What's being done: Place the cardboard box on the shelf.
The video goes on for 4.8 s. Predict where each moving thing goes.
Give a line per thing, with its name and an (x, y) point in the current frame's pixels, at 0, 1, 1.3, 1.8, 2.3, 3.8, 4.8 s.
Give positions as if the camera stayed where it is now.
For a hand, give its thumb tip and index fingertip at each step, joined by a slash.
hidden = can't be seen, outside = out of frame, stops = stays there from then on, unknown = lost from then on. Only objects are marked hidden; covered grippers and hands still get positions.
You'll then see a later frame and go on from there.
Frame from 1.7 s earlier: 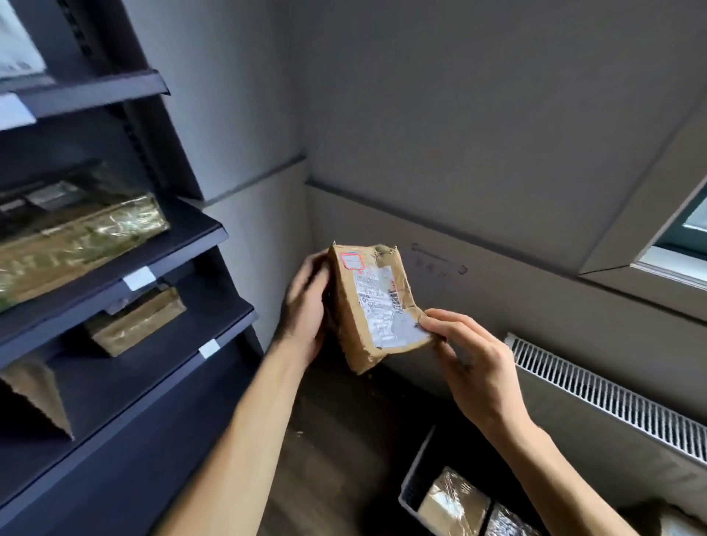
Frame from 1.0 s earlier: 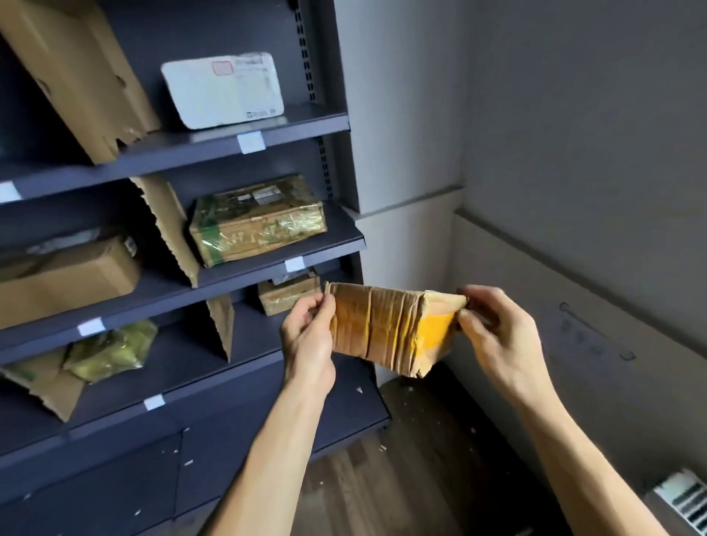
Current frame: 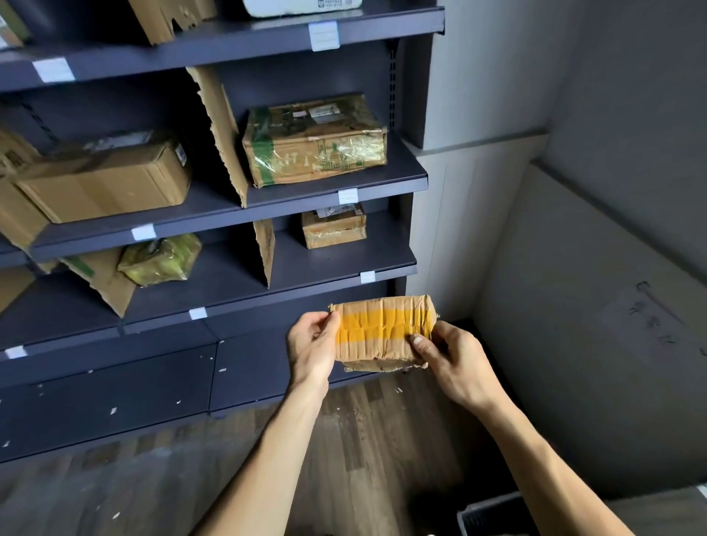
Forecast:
small crumpled cardboard box with yellow tape: (382, 333) (373, 311) (373, 318) (374, 331) (372, 351) (356, 351) (258, 305)
left hand: (334, 311)/(332, 318) (337, 295)/(328, 324) (332, 298)/(316, 326) (341, 297)/(321, 323) (333, 304)/(323, 327) (350, 323)/(352, 284) (300, 343)/(287, 299)
right hand: (412, 333)/(429, 352) (415, 312)/(419, 330) (418, 323)/(423, 339) (430, 314)/(433, 328) (418, 331)/(415, 316) (414, 311)/(409, 309) (345, 315)/(344, 313)

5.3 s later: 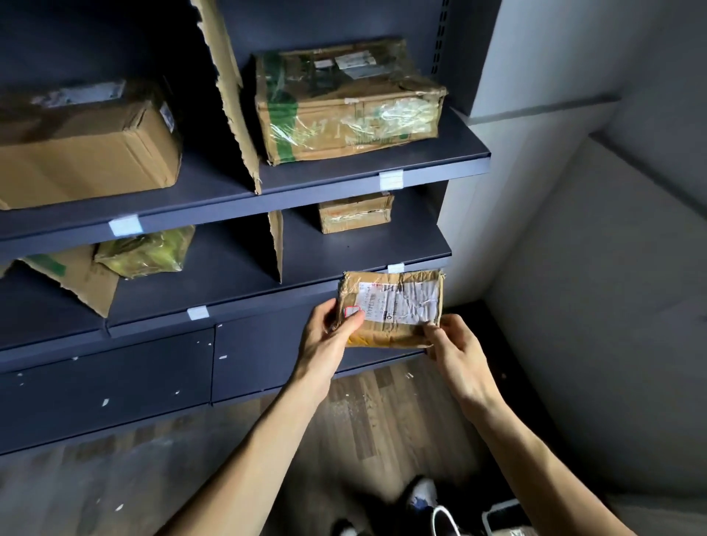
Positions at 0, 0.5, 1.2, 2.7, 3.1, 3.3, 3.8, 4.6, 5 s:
small crumpled cardboard box with yellow tape: (391, 308) (402, 250) (333, 220) (463, 294) hidden hidden hidden hidden hidden
left hand: (364, 312)/(348, 298) (362, 281)/(342, 265) (331, 261)/(332, 273) outside outside outside outside outside outside
right hand: (428, 323)/(422, 327) (411, 274)/(406, 286) (357, 259)/(373, 255) outside outside outside outside outside outside

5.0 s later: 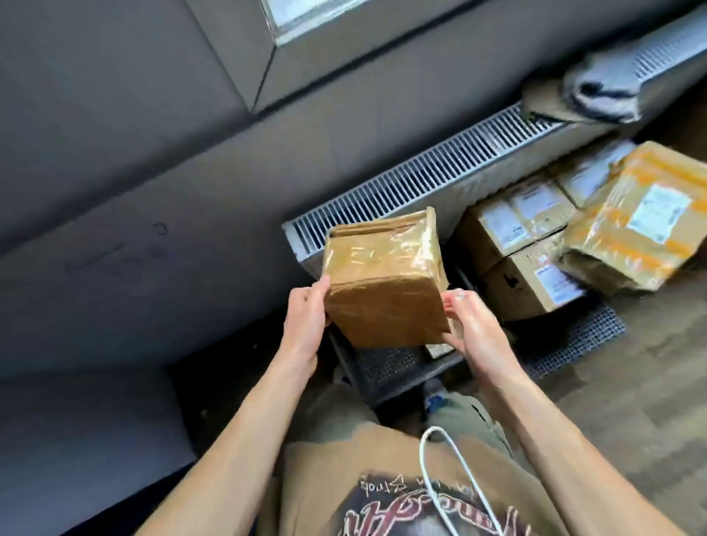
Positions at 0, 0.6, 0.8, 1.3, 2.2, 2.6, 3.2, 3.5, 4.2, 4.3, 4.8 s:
larger clear-taped cardboard box with white label: (384, 280) (381, 297) (386, 298) (393, 285) (417, 278) (436, 234) (394, 244) (398, 251) (391, 275) (385, 285) (375, 338)
left hand: (329, 272)/(344, 289) (286, 301)/(323, 297) (268, 296)/(334, 294) (316, 307)/(345, 282) (312, 302)/(323, 284) (450, 278)/(419, 260) (346, 283)/(322, 255) (328, 265)/(350, 248) (286, 248)/(334, 240) (285, 251)/(332, 244) (273, 243)/(297, 248)
right hand: (452, 294)/(435, 302) (469, 303)/(444, 288) (472, 293)/(450, 282) (471, 287)/(454, 277) (500, 292)/(464, 291) (490, 277)/(460, 274) (519, 253)/(487, 226) (480, 261)/(454, 238) (465, 315)/(443, 264) (462, 306)/(443, 267) (467, 286)/(447, 290)

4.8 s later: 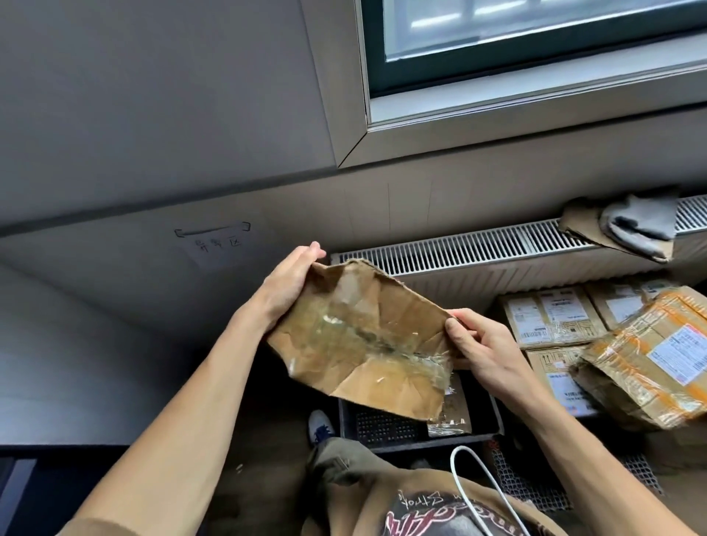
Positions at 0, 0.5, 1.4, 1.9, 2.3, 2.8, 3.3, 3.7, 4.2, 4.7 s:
larger clear-taped cardboard box with white label: (362, 338) (364, 425) (373, 435) (372, 433) (366, 442) (361, 441) (362, 445) (371, 464) (373, 490) (366, 453)
left hand: (316, 241)/(331, 255) (348, 365)/(347, 362) (348, 381)/(340, 384) (357, 364)/(348, 384) (339, 377)/(336, 394) (335, 373)/(331, 387) (319, 346)/(330, 371) (298, 357)/(331, 379) (325, 410)/(328, 401) (318, 385)/(321, 382)
right hand: (447, 324)/(430, 322) (444, 421)/(410, 416) (404, 381)/(409, 393) (388, 369)/(399, 376) (379, 374)/(387, 385) (367, 380)/(362, 360) (370, 379)/(366, 369) (372, 375)/(383, 373) (378, 385)/(389, 396) (382, 368)/(372, 357)

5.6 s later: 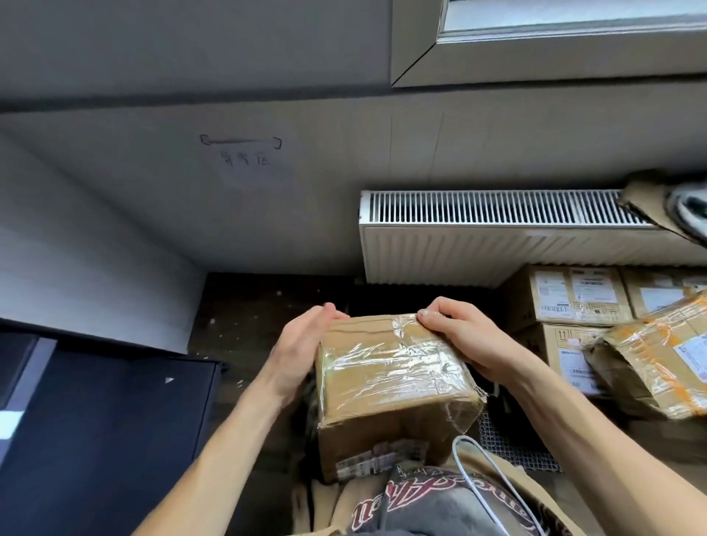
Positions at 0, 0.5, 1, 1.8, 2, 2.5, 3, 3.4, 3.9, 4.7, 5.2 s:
larger clear-taped cardboard box with white label: (394, 392) (389, 403) (375, 398) (337, 391) (300, 382) (285, 519) outside outside outside outside hidden
left hand: (331, 302)/(351, 327) (349, 336)/(355, 344) (331, 318)/(346, 336) (273, 329)/(287, 314) (206, 350)/(229, 356) outside/(207, 535) outside outside outside unknown
right hand: (416, 313)/(427, 331) (412, 324)/(428, 340) (408, 321)/(400, 327) (367, 269)/(347, 315) (321, 329)/(351, 345) (285, 528)/outside outside outside outside unknown

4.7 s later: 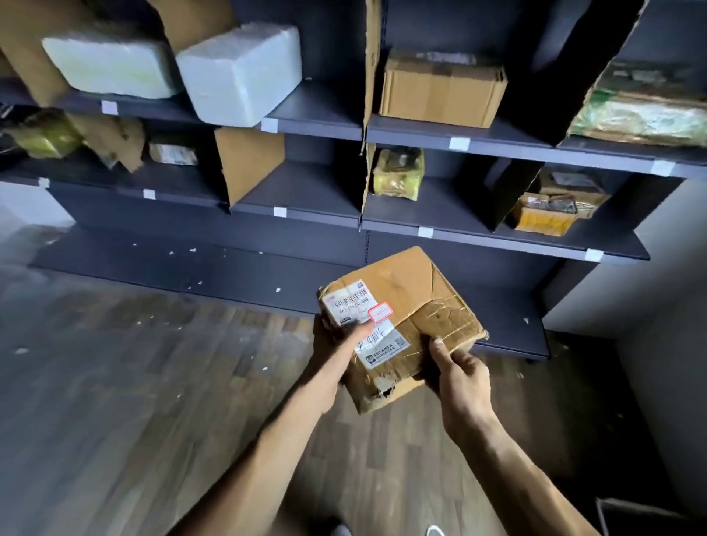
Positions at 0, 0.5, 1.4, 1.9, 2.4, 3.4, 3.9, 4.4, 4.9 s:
larger clear-taped cardboard box with white label: (398, 326) (278, 299) (284, 213) (303, 179) (302, 173) (299, 178) (299, 178) hidden hidden
left hand: (382, 322)/(357, 308) (243, 299)/(239, 295) (253, 203)/(252, 209) (280, 172)/(277, 173) (275, 159)/(272, 168) (319, 198)/(316, 204) (434, 293)/(433, 301) (611, 474)/(594, 475) outside
right hand: (432, 339)/(421, 350) (322, 294)/(313, 315) (306, 209)/(302, 214) (318, 169)/(322, 178) (311, 171)/(318, 169) (327, 217)/(344, 219) (438, 319)/(455, 326) (588, 511)/(602, 526) outside

